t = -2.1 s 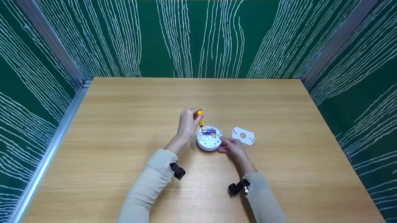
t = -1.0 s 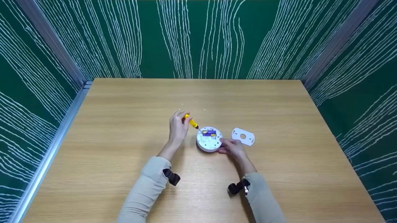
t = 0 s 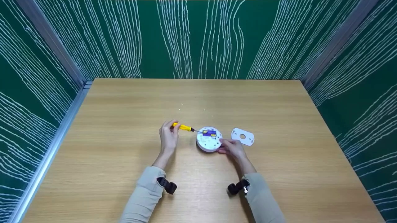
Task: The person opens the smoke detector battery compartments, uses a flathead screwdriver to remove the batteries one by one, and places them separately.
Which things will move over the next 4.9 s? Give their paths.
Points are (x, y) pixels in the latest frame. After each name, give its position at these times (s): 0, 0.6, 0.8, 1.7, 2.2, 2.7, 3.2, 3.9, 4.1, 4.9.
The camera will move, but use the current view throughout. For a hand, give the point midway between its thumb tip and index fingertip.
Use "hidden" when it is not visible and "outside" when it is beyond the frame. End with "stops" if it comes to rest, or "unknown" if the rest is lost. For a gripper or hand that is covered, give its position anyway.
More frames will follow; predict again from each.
yellow flathead screwdriver: (187, 128) (193, 127) (194, 126) (195, 125) (192, 127) (190, 128) (190, 128) (188, 126) stops
left hand: (187, 122) (196, 117) (199, 116) (200, 115) (195, 117) (192, 119) (191, 119) (188, 121) (187, 121) (185, 123)
right hand: (228, 139) (228, 139) (228, 140) (228, 139) (228, 139) (228, 139) (228, 139) (228, 137) (229, 135) (229, 130)

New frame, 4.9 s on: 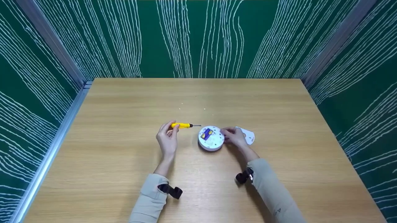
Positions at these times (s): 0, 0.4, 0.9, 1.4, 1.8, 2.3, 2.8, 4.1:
right hand: (230, 129) (232, 132) (232, 140) (229, 141) (229, 139) (230, 135) (230, 132) (229, 132)

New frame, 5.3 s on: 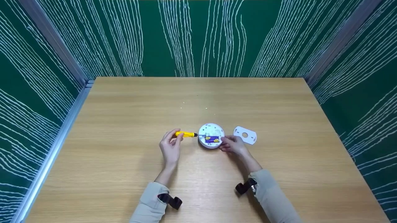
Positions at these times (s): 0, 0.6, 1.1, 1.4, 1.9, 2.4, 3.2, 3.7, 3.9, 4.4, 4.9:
yellow flathead screwdriver: (190, 134) (192, 134) (193, 132) (195, 132) (197, 131) (199, 129) (197, 131) (194, 132) (192, 132) (190, 134) (188, 136)
purple and yellow battery: (212, 141) (212, 141) (212, 141) (212, 141) (212, 141) (212, 141) (209, 133) (204, 136) stops
left hand: (189, 130) (193, 128) (197, 125) (200, 124) (205, 121) (208, 119) (205, 121) (198, 123) (196, 124) (191, 127) (187, 131)

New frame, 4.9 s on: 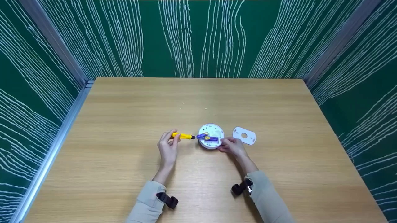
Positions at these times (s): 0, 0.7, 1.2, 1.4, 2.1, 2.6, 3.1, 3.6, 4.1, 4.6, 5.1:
yellow flathead screwdriver: (187, 136) (185, 138) (184, 139) (181, 139) (167, 136) (159, 127) (155, 122) (156, 122) (156, 125) stops
left hand: (187, 131) (184, 134) (181, 135) (178, 136) (164, 134) (156, 126) (154, 121) (155, 123) (156, 127) stops

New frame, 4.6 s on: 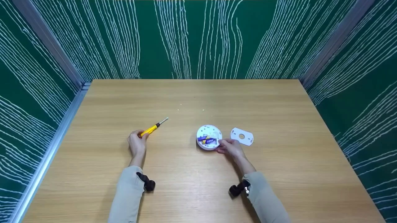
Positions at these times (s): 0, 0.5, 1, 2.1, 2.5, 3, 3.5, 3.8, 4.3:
left hand: (154, 131) (154, 132) (154, 131) (172, 134) (184, 137) (195, 137) (203, 138) (205, 138) (207, 138)

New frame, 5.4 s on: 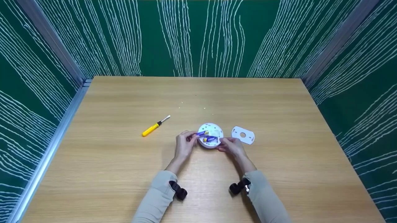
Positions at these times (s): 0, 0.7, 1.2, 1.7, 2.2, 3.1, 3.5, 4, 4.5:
purple and yellow battery: (202, 133) (186, 127) (178, 123) stops
left hand: (206, 133) (191, 127) (183, 124) (182, 123) (182, 125) (182, 127) (187, 128) (197, 133) (207, 137)

